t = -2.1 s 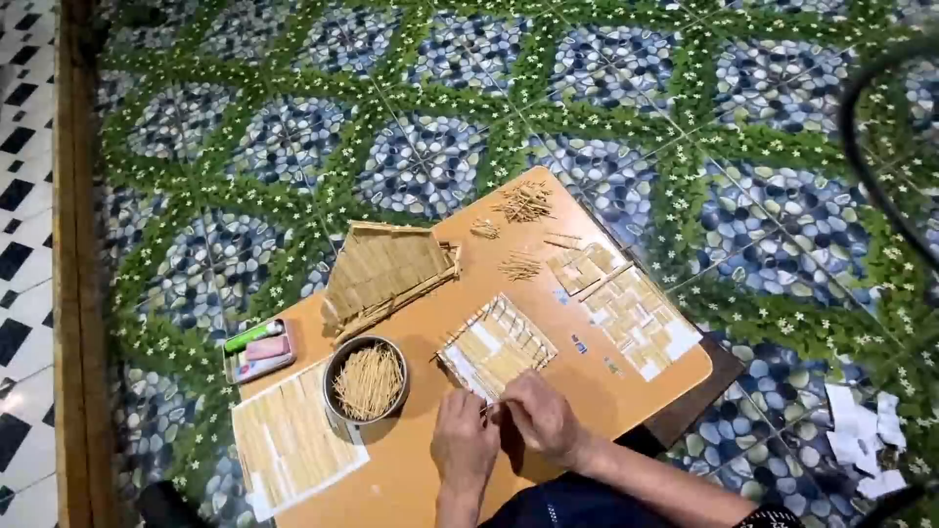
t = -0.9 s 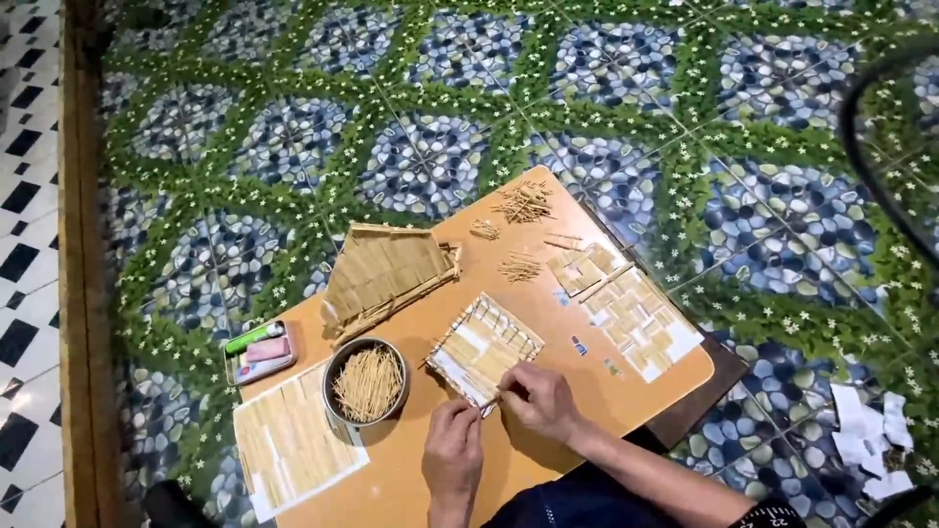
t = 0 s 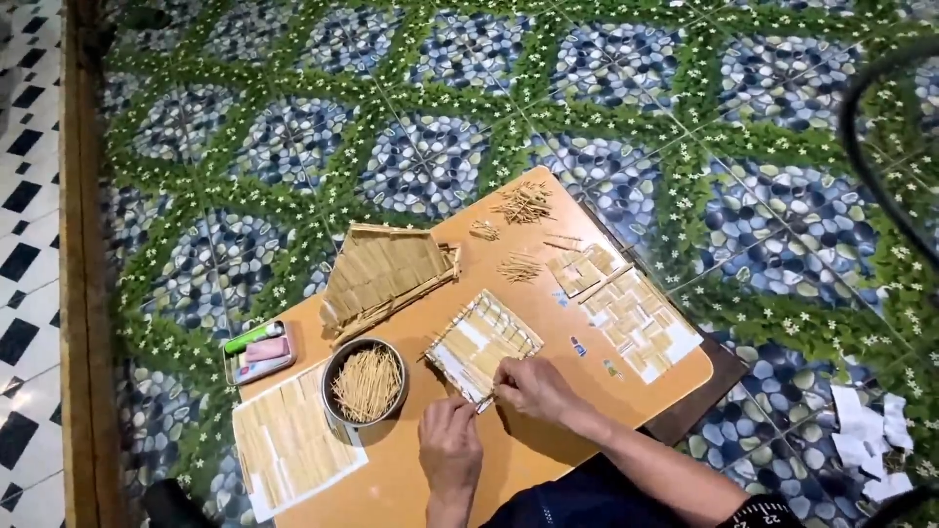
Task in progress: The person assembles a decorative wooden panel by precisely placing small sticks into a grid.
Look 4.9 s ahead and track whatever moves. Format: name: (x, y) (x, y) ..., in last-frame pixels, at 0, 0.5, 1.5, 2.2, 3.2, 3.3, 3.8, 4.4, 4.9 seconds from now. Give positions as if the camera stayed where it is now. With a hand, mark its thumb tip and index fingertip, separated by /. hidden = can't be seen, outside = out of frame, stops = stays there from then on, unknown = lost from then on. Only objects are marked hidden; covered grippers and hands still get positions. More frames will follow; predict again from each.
square stick panel with raised frame: (484, 348) (480, 346) (478, 330) (472, 332) (493, 318) stops
left hand: (468, 413)/(473, 405) (467, 415)/(470, 405) (453, 391)/(455, 380) (453, 391)/(453, 383) (356, 405)/(355, 400) (362, 395)/(357, 392) (363, 385)/(360, 383) (362, 388)/(346, 379) (379, 388)/(362, 390)
right hand: (501, 389)/(504, 387) (500, 391)/(498, 389) (490, 371)/(489, 372) (496, 373)/(490, 353) (447, 344)/(443, 340) (445, 341)/(440, 338) (435, 339)/(431, 340) (434, 346)/(432, 345) (433, 349)/(435, 351)

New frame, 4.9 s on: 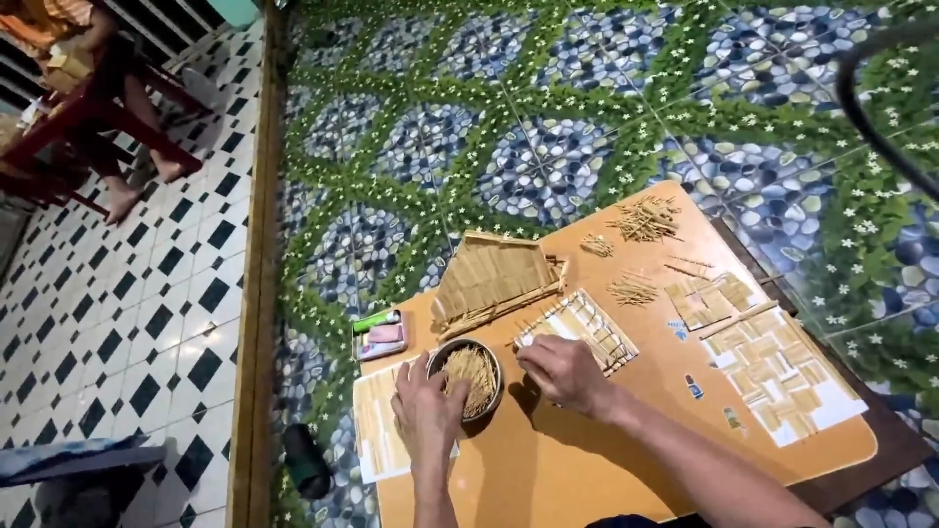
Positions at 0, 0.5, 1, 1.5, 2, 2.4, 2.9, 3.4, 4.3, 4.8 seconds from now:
left hand: (469, 386)/(455, 385) (447, 383)/(441, 382) (465, 389)/(460, 390) (451, 390)/(445, 386) (472, 398)/(464, 392) (454, 396)/(451, 393) (472, 405)/(465, 401) (453, 398)/(456, 402) (453, 401)/(455, 400) (534, 418)/(536, 411)
right hand: (523, 360)/(524, 362) (521, 360)/(523, 363) (520, 362)/(522, 363) (520, 363)/(519, 364) (516, 365)/(515, 369) (515, 370)/(515, 374) (516, 371)/(515, 373) (515, 371)/(514, 372) (515, 372)/(512, 373) (549, 402)/(544, 397)

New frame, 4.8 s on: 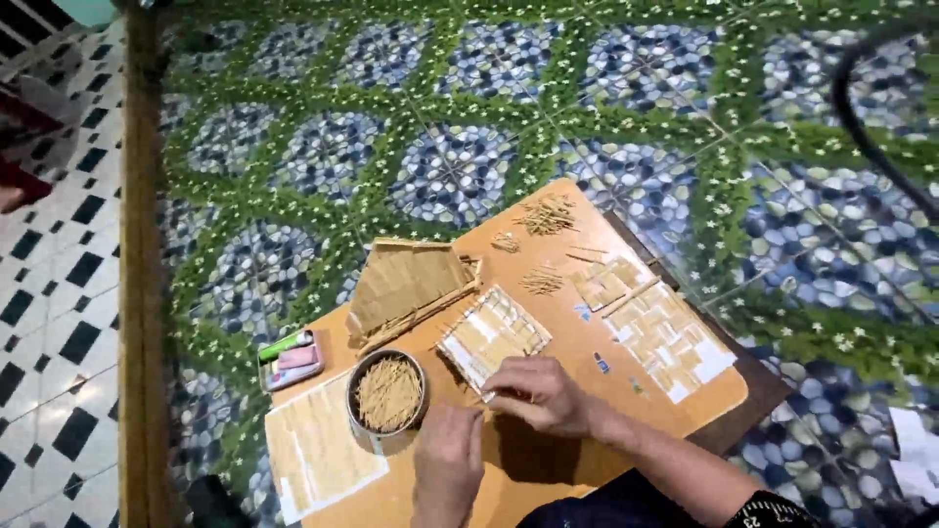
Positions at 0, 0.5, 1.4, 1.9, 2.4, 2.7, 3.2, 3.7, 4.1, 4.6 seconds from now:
square stick panel with raised frame: (494, 340) (494, 340) (515, 353) (515, 352) (517, 353) (517, 350) stops
thin wooden stick: (481, 408) (514, 404) (506, 401) hidden hidden hidden hidden hidden hidden hidden
left hand: (478, 421)/(479, 413) (504, 419)/(503, 411) (502, 413)/(502, 406) (503, 411)/(502, 405) (504, 411)/(490, 384) (515, 413)/(496, 385) (519, 406)/(506, 383) (517, 403)/(510, 384) (525, 401)/(511, 377) (521, 396)/(515, 385)
right hand: (491, 402)/(486, 397) (524, 395)/(528, 398) (524, 381)/(510, 376) (530, 384)/(513, 383) (534, 400)/(527, 396) (551, 403)/(546, 403) (542, 395)/(534, 398) (546, 389)/(536, 386) (551, 387)/(535, 366) (543, 378)/(531, 359)

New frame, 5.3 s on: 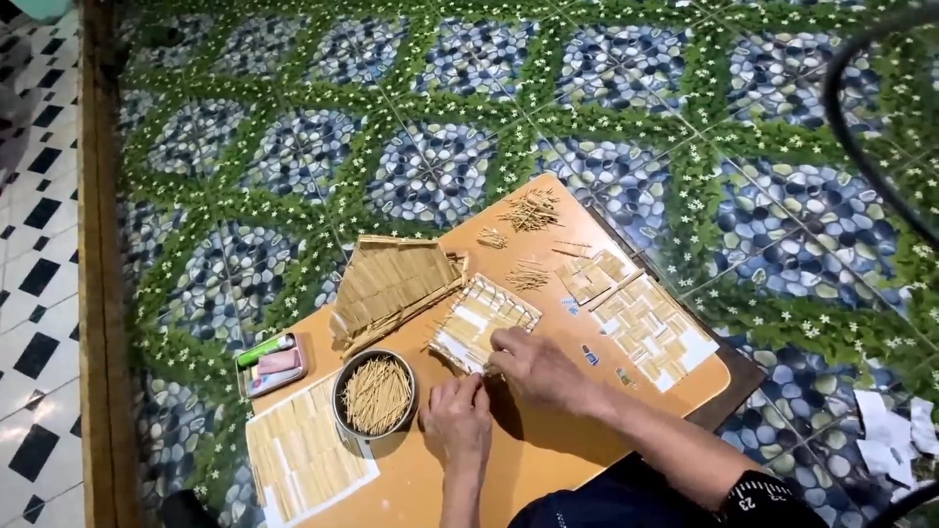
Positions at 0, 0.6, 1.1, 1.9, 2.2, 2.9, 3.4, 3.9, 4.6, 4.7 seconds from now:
left hand: (479, 388)/(476, 377) (462, 398)/(471, 379) (468, 400)/(477, 382) (486, 380)/(479, 377) (489, 379)/(482, 380) (497, 374)/(482, 377) (498, 374)/(482, 379) (494, 388)/(488, 382) (487, 391)/(484, 387) (487, 393)/(480, 380)

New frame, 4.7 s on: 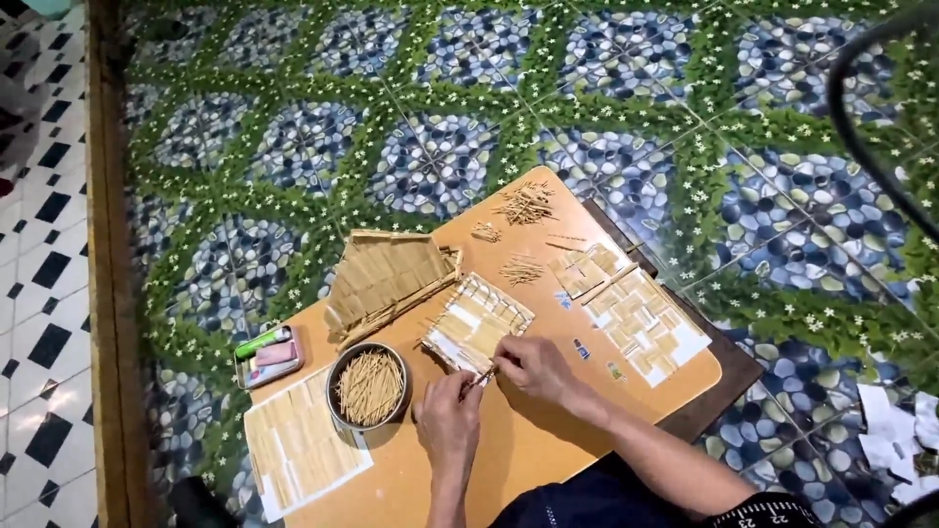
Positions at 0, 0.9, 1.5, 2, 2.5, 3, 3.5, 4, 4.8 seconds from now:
left hand: (479, 390)/(472, 377) (470, 393)/(470, 385) (471, 398)/(469, 389) (472, 397)/(469, 387) (470, 396)/(470, 390) (470, 400)/(466, 386) (466, 403)/(466, 388) (455, 433)/(453, 406) (454, 418)/(451, 402)
right hand: (500, 363)/(501, 366) (502, 368)/(505, 372) (504, 369)/(504, 369) (504, 373)/(501, 371) (505, 373)/(500, 373) (503, 377)/(501, 375) (490, 368)/(485, 369) (393, 401)/(397, 399) (391, 386)/(400, 384)

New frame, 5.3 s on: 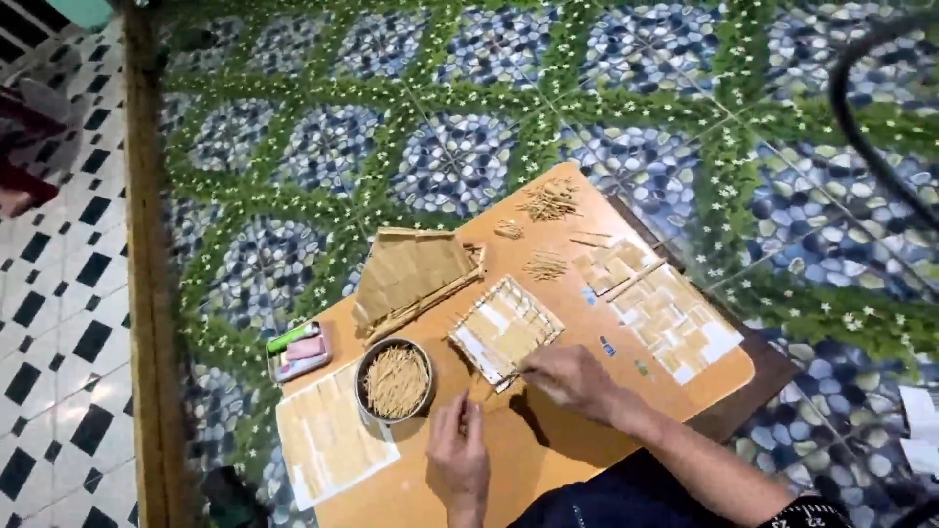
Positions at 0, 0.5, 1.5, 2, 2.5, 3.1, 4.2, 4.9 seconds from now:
left hand: (475, 410)/(469, 393) (490, 401)/(480, 379) (491, 399)/(484, 378) (482, 401)/(487, 385) (495, 389)/(492, 384) (500, 385)/(493, 386) (485, 402)/(481, 389) (484, 399)/(490, 394)
right hand: (526, 378)/(524, 376) (523, 367)/(524, 367) (513, 358)/(521, 371) (516, 364)/(513, 374) (509, 378)/(498, 363) (513, 379)/(503, 362) (528, 373)/(518, 376) (524, 368)/(516, 369)

